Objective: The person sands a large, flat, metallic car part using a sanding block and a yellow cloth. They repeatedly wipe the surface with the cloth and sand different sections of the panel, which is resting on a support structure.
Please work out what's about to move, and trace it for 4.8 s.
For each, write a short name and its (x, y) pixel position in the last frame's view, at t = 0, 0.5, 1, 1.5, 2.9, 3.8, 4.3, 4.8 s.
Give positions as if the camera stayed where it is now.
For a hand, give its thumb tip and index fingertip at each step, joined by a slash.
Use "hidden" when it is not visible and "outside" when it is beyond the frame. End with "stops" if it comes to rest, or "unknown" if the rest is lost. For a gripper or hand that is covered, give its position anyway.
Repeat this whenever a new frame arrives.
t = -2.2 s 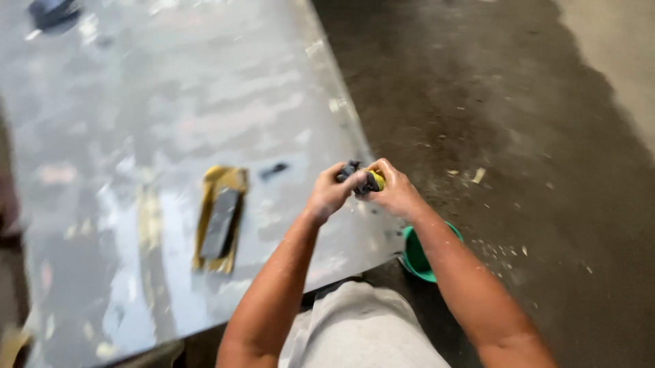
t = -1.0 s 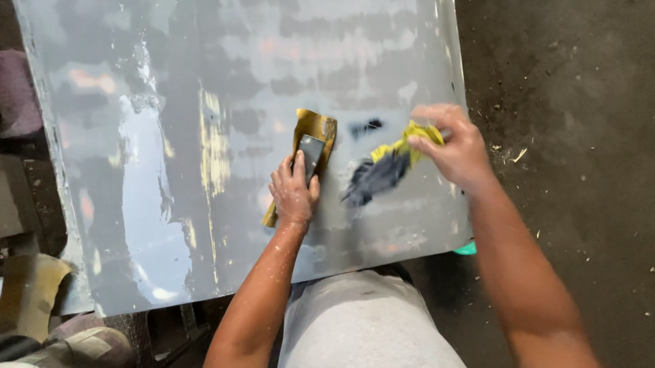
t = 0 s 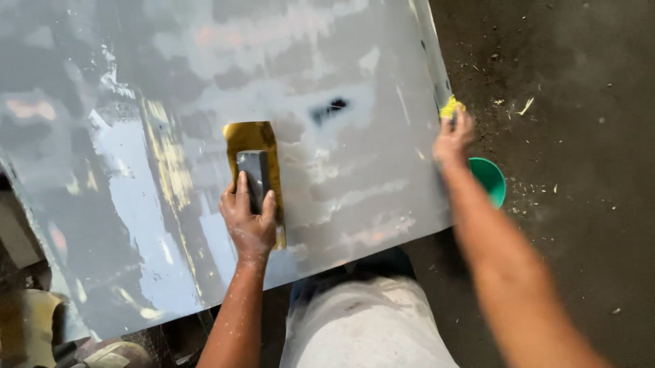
yellow and dark gray cloth: (450, 110) (379, 151) (348, 225) (454, 166) (248, 271) (403, 183) (435, 110) (419, 176)
gray sanding block with yellow sandpaper: (253, 181) (260, 182) (261, 180) (263, 210) (137, 259) (275, 215) (361, 185) (396, 192)
left hand: (270, 195)/(239, 175) (274, 192)/(244, 176) (278, 190)/(247, 174) (276, 217)/(248, 199) (170, 252)/(142, 240) (289, 217)/(264, 194) (372, 198)/(341, 186) (402, 196)/(370, 188)
right hand: (447, 119)/(458, 103) (379, 173)/(373, 146) (353, 262)/(341, 235) (414, 179)/(435, 160) (279, 288)/(252, 276) (404, 217)/(406, 183) (418, 133)/(430, 97) (438, 232)/(413, 211)

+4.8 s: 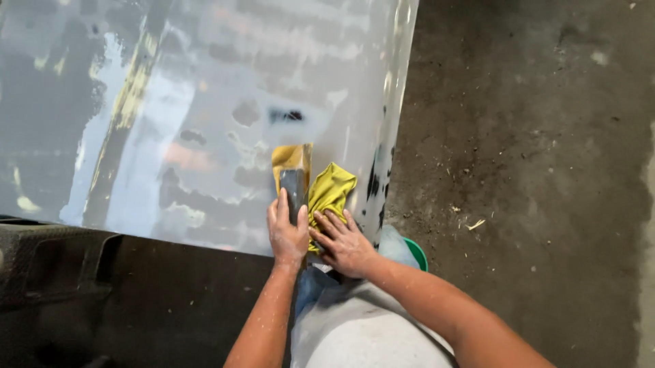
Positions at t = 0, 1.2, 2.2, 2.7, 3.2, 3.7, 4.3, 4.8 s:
yellow and dark gray cloth: (330, 202) outside (330, 65) outside (333, 36) outside (234, 56) outside
gray sanding block with yellow sandpaper: (293, 192) (341, 86) (305, 58) (315, 27) (305, 63) (289, 56) (276, 83) (281, 38)
left hand: (304, 207)/(282, 188) (368, 76)/(340, 73) (328, 36)/(300, 43) outside/(308, 7) (322, 29)/(301, 46) (305, 27)/(282, 44) (289, 49)/(271, 70) (296, 6)/(273, 24)
right hand: (322, 259)/(309, 228) outside (349, 91)/(331, 93) outside (360, 45)/(333, 56) outside (257, 74)/(226, 77) outside

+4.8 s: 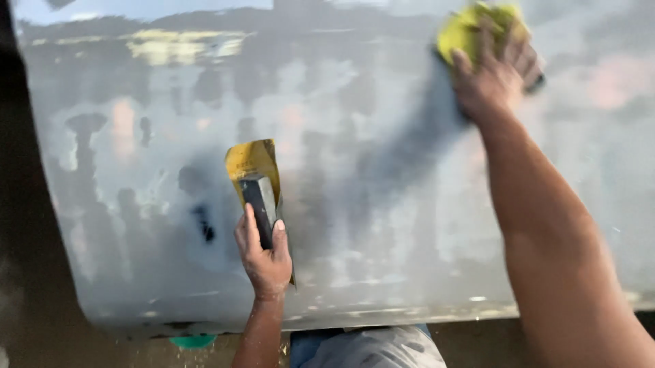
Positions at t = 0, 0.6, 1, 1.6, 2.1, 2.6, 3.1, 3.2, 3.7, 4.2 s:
yellow and dark gray cloth: (483, 43) (529, 232) (361, 238) (599, 271) (368, 287) (391, 361) outside outside outside outside
gray sanding block with yellow sandpaper: (259, 205) (327, 208) (328, 198) (378, 175) (370, 194) stops
left hand: (280, 224)/(246, 205) (351, 233)/(326, 206) (354, 223)/(329, 197) (390, 207)/(380, 176) (325, 316)/(306, 295) (364, 348)/(403, 341) outside outside outside outside
right hand: (456, 55)/(486, 18) (497, 249)/(519, 227) (358, 262)/(349, 239) (582, 266)/(607, 254) (360, 309)/(347, 284) (400, 361)/(402, 346) outside outside outside outside

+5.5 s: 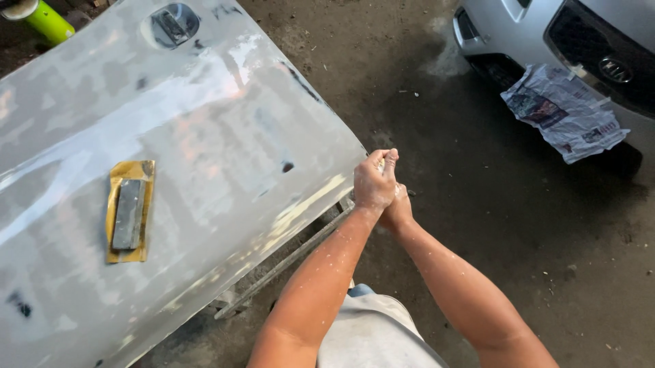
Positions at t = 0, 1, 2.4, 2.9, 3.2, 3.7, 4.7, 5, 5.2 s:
yellow and dark gray cloth: (382, 167) (178, 187) (187, 69) (217, 105) (240, 57) (236, 73) (269, 65) (230, 192) (305, 131)
gray sanding block with yellow sandpaper: (129, 213) (129, 213) (125, 199) (90, 171) (121, 161) (100, 158) (185, 136) (178, 128) (172, 132)
left hand: (397, 149)/(393, 158) (156, 237)/(153, 219) (134, 204)/(105, 199) (105, 170)/(76, 169) (135, 160)/(109, 158) (115, 157)/(90, 155) (192, 146)/(175, 130) (187, 140)/(169, 123) (182, 143)/(161, 125)
right hand: (367, 199)/(373, 190) (177, 150)/(189, 144) (179, 96)/(178, 71) (222, 129)/(212, 112) (224, 83)/(232, 60) (236, 101)/(233, 83) (261, 94)/(266, 70) (226, 223)/(218, 207) (305, 159)/(301, 132)

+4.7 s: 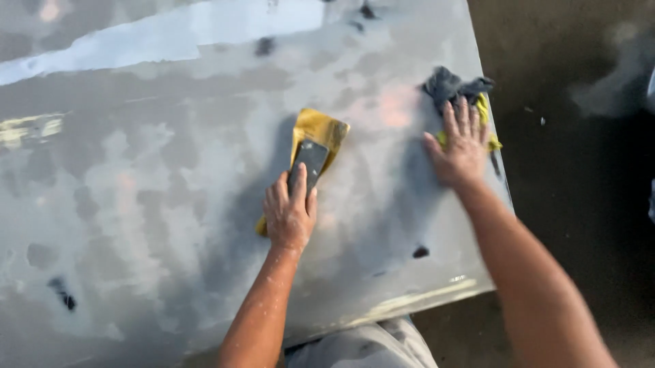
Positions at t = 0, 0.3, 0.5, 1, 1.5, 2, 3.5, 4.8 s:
yellow and dark gray cloth: (461, 104) (335, 257) (451, 203) (314, 266) (275, 272) (227, 184) (336, 266) (210, 330)
gray sanding block with yellow sandpaper: (306, 168) (309, 158) (307, 172) (304, 206) (261, 220) (402, 152) (448, 181) (407, 248)
left hand: (315, 192)/(302, 165) (313, 184)/(299, 156) (307, 193)/(292, 164) (305, 211)/(297, 185) (313, 291)/(284, 262) (267, 189)/(233, 169) (345, 297)/(347, 267) (240, 348)/(224, 331)
right hand: (425, 140)/(448, 106) (325, 308)/(316, 271) (435, 240)/(445, 201) (281, 314)/(297, 295) (285, 229)/(247, 190) (392, 151)/(414, 124) (437, 189)/(456, 159) (400, 244)/(416, 214)

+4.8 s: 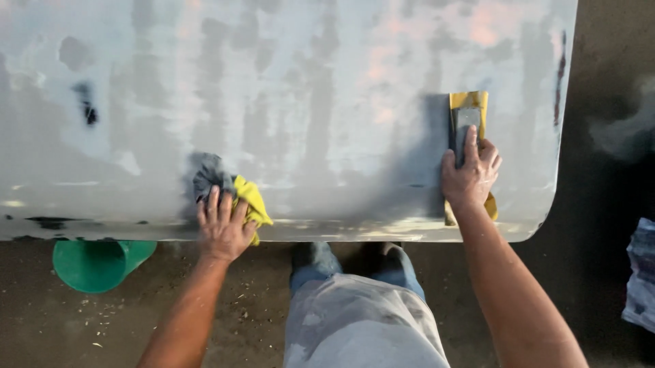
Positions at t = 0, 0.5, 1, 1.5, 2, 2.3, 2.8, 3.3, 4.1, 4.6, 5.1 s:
yellow and dark gray cloth: (229, 192) (466, 155) (523, 125) (494, 77) outside outside (476, 56) outside (315, 61) outside outside
gray sanding block with yellow sandpaper: (468, 146) (552, 126) (633, 103) outside outside outside outside outside outside outside outside
left hand: (254, 220)/(242, 200) (502, 193)/(487, 160) (568, 147)/(549, 116) (534, 71)/(496, 54) outside outside (502, 36)/(466, 51) outside (332, 30)/(305, 49) outside (574, 11)/outside
right hand: (448, 156)/(475, 128) (529, 141)/(553, 111) (603, 119)/(614, 86) (623, 88)/(630, 54) outside outside outside outside outside outside outside

